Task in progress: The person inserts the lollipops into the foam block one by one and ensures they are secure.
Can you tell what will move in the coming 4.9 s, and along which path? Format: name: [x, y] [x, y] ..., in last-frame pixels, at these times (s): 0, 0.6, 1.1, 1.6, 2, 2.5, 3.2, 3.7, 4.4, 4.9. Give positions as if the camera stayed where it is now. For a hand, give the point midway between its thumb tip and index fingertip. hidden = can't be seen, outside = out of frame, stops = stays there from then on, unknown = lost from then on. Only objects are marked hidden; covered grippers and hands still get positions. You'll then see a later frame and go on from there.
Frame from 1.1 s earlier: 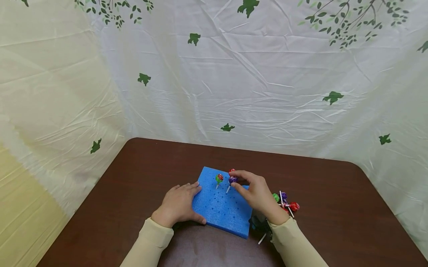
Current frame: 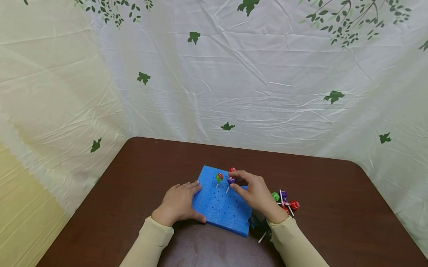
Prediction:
right hand: [236, 179] [235, 182] [235, 183] [234, 184] [234, 184] [233, 184] [235, 183] [242, 180] [271, 177] [290, 183]

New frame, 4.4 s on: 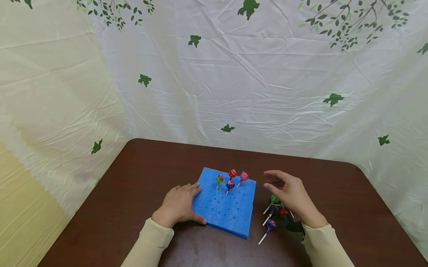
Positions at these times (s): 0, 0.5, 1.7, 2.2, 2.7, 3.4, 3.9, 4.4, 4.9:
purple lollipop: [283, 197] [283, 197] [283, 195] [283, 190] [284, 183] [284, 178] [272, 178] [249, 177] [248, 179]
right hand: [271, 179] [290, 185] [286, 191] [286, 187] [288, 183] [288, 178] [276, 177] [255, 176] [254, 177]

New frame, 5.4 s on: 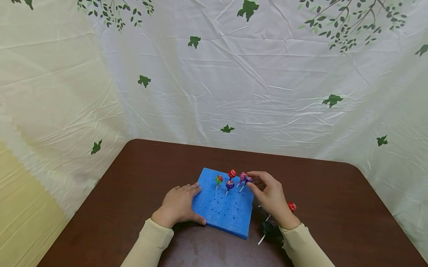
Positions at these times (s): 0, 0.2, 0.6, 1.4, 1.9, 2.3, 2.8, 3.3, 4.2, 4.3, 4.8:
right hand: [254, 178] [254, 178] [254, 179] [253, 180] [251, 182] [250, 183] [250, 184] [250, 184] [267, 178] [270, 177] [280, 183]

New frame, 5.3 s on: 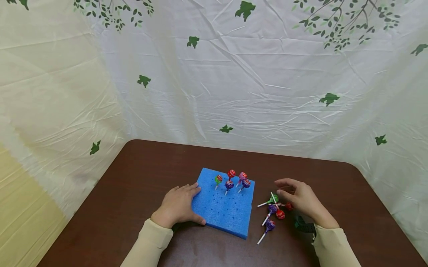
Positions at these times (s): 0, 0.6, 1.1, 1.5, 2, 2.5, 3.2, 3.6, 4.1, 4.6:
green lollipop: [274, 199] [274, 199] [274, 199] [274, 198] [274, 197] [274, 197] [278, 187] [279, 180] [274, 178] [267, 179]
right hand: [282, 186] [281, 190] [280, 191] [279, 193] [279, 195] [279, 196] [283, 186] [285, 180] [280, 176] [274, 178]

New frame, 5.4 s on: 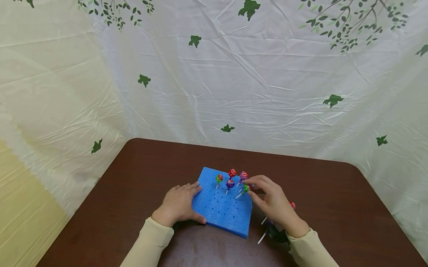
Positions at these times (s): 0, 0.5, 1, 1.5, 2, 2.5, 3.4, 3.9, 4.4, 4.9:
right hand: [253, 188] [248, 189] [247, 188] [246, 186] [243, 187] [243, 188] [243, 189] [243, 189] [244, 189] [255, 182]

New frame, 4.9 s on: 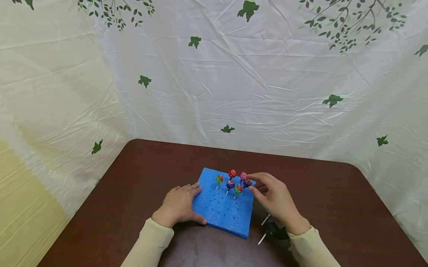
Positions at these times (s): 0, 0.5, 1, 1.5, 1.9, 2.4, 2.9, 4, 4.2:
red lollipop: [290, 207] [290, 207] [290, 207] [290, 207] [291, 206] [290, 204] [289, 198] [295, 193] [295, 193]
right hand: [255, 183] [271, 179] [285, 187] [292, 196] [291, 202] [291, 201] [292, 196] [295, 190] [295, 190]

